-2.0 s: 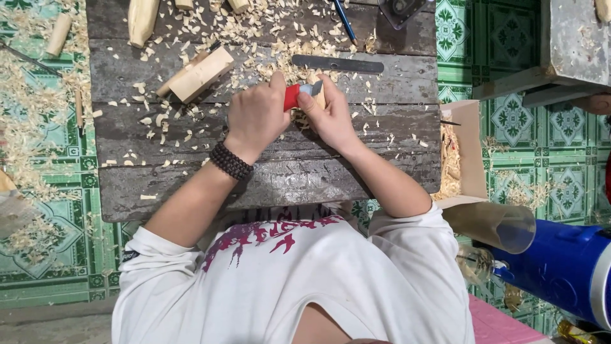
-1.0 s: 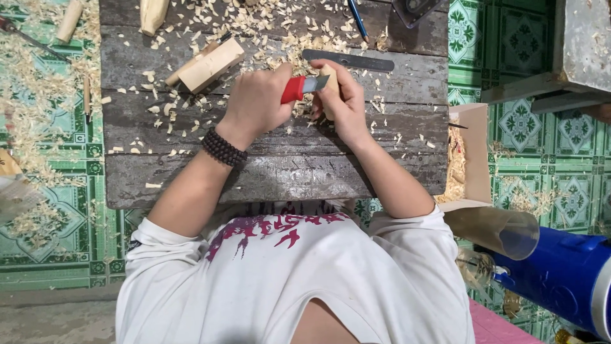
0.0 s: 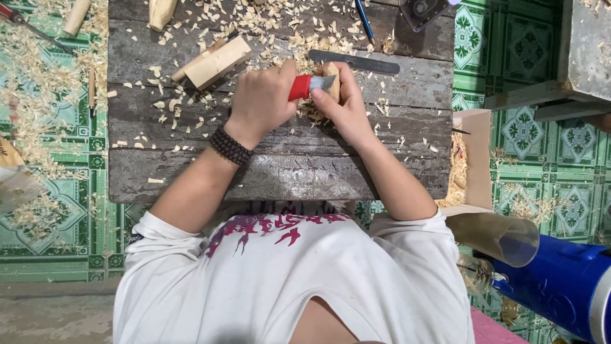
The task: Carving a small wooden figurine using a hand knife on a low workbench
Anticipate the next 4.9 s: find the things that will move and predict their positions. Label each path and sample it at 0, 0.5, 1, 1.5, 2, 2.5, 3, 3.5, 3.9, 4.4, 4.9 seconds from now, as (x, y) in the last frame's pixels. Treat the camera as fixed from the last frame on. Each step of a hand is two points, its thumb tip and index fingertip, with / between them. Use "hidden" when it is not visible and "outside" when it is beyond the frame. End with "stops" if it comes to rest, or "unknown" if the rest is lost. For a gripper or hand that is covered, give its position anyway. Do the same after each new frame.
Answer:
red-handled carving knife: (307, 86) (311, 84) (314, 80) (313, 72) (314, 83) (315, 84) (306, 69) (302, 72) (301, 80) (306, 83) (306, 77)
left hand: (291, 79)/(287, 78) (290, 91)/(290, 80) (291, 89)/(290, 80) (293, 87)/(290, 77) (296, 94)/(296, 80) (312, 91)/(294, 82) (287, 69)/(285, 67) (289, 74)/(284, 69) (289, 86)/(283, 77) (287, 83)/(282, 75) (295, 71)/(281, 74)
right hand: (313, 92)/(319, 72) (314, 82)/(318, 79) (317, 78)/(321, 78) (319, 73)/(323, 76) (310, 90)/(323, 66) (301, 101)/(321, 79) (300, 86)/(315, 81) (307, 84)/(317, 65) (313, 86)/(308, 69) (298, 102)/(315, 74) (297, 90)/(310, 74)

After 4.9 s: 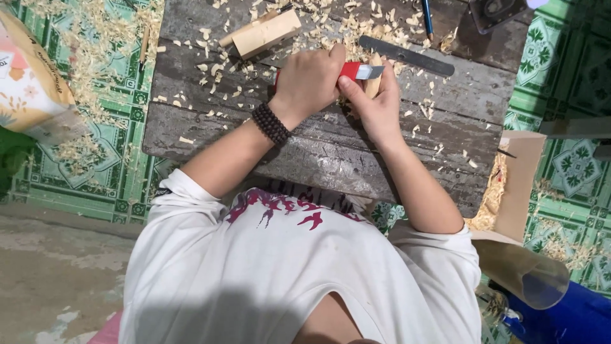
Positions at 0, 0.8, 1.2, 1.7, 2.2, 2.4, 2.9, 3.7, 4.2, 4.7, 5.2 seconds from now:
red-handled carving knife: (355, 71) (355, 71) (354, 71) (353, 69) (346, 67) (346, 58) (346, 78) (345, 75) (343, 69) (357, 65) (352, 83)
small wooden figurine: (372, 76) (375, 81) (376, 79) (373, 80) (368, 80) (366, 81) (376, 86) (381, 80) (372, 79) (381, 82) (382, 87)
left hand: (345, 63)/(330, 63) (348, 66)/(333, 63) (338, 68)/(331, 61) (338, 70)/(330, 64) (338, 76)/(326, 68) (335, 70)/(326, 62) (330, 85)/(330, 71) (342, 86)/(324, 68) (327, 81)/(328, 67) (341, 63)/(339, 58) (346, 77)/(334, 73)
right hand: (344, 82)/(360, 68) (342, 83)/(363, 61) (342, 83)/(369, 60) (344, 80)/(364, 69) (336, 75)/(355, 68) (343, 70)/(354, 71) (358, 82)/(362, 72) (344, 89)/(368, 66) (345, 79)/(360, 68) (361, 76)/(364, 66) (342, 100)/(370, 81)

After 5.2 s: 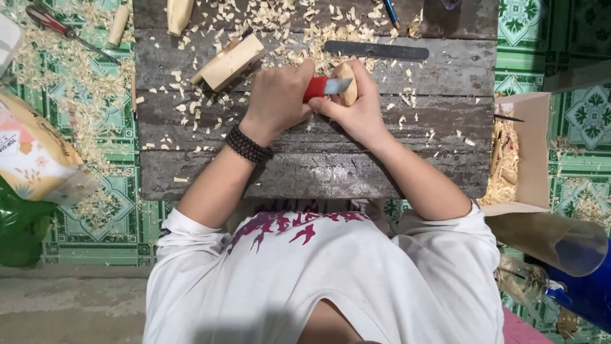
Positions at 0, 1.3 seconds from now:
red-handled carving knife: (322, 86) (311, 71)
left hand: (315, 81)/(302, 81) (298, 72)/(297, 60)
right hand: (312, 105)/(334, 81) (332, 83)/(340, 76)

